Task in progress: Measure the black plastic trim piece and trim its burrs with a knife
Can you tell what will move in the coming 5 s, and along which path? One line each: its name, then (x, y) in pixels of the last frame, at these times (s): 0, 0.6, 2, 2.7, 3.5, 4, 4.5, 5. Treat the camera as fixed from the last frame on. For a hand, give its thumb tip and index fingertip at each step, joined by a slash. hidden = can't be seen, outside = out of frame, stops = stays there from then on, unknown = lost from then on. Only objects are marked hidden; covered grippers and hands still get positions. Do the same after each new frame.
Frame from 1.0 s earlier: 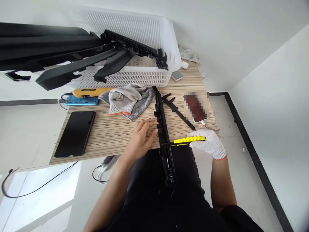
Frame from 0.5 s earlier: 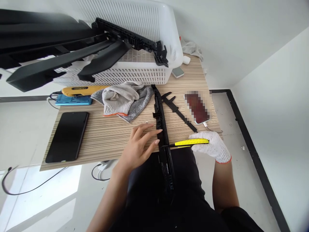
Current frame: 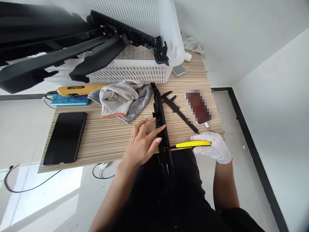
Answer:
yellow utility knife: (192, 144) (190, 144) (192, 136) (192, 133) stops
left hand: (159, 138)/(164, 127) (182, 103)/(182, 95) (157, 140)/(159, 128) (194, 116)/(198, 111) (165, 143)/(165, 126) (164, 144)/(156, 127) (165, 143)/(157, 125) (167, 139)/(158, 123)
right hand: (192, 150)/(189, 139) (191, 150)/(189, 138) (193, 139)/(193, 131) (191, 136)/(192, 130) (193, 136)/(194, 130) (190, 136)/(191, 128) stops

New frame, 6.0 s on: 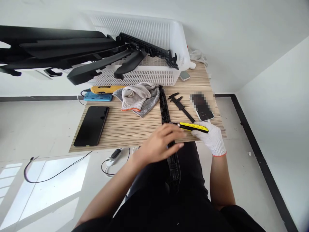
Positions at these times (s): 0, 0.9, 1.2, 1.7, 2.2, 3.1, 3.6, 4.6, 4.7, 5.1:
yellow utility knife: (192, 127) (207, 159) (199, 157) (198, 151) (200, 141) (195, 138) (195, 135) stops
left hand: (182, 144)/(186, 136) (177, 148)/(175, 156) (173, 145)/(177, 149) (177, 130)/(167, 147) (195, 111)/(193, 105) (158, 144)/(153, 159) (164, 144)/(163, 158) (161, 140)/(158, 159) (167, 132)/(167, 145) (193, 106)/(197, 100)
right hand: (192, 130)/(194, 123) (206, 167)/(206, 156) (201, 164)/(201, 153) (199, 158)/(199, 147) (200, 147)/(201, 137) (195, 145)/(193, 134) (194, 142)/(193, 131) stops

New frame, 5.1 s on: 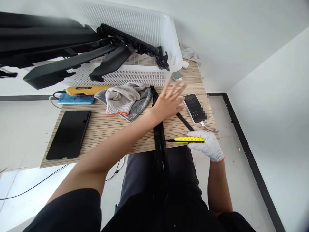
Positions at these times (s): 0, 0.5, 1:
left hand: (187, 109)/(190, 102) (143, 155)/(141, 158) (153, 148)/(161, 134)

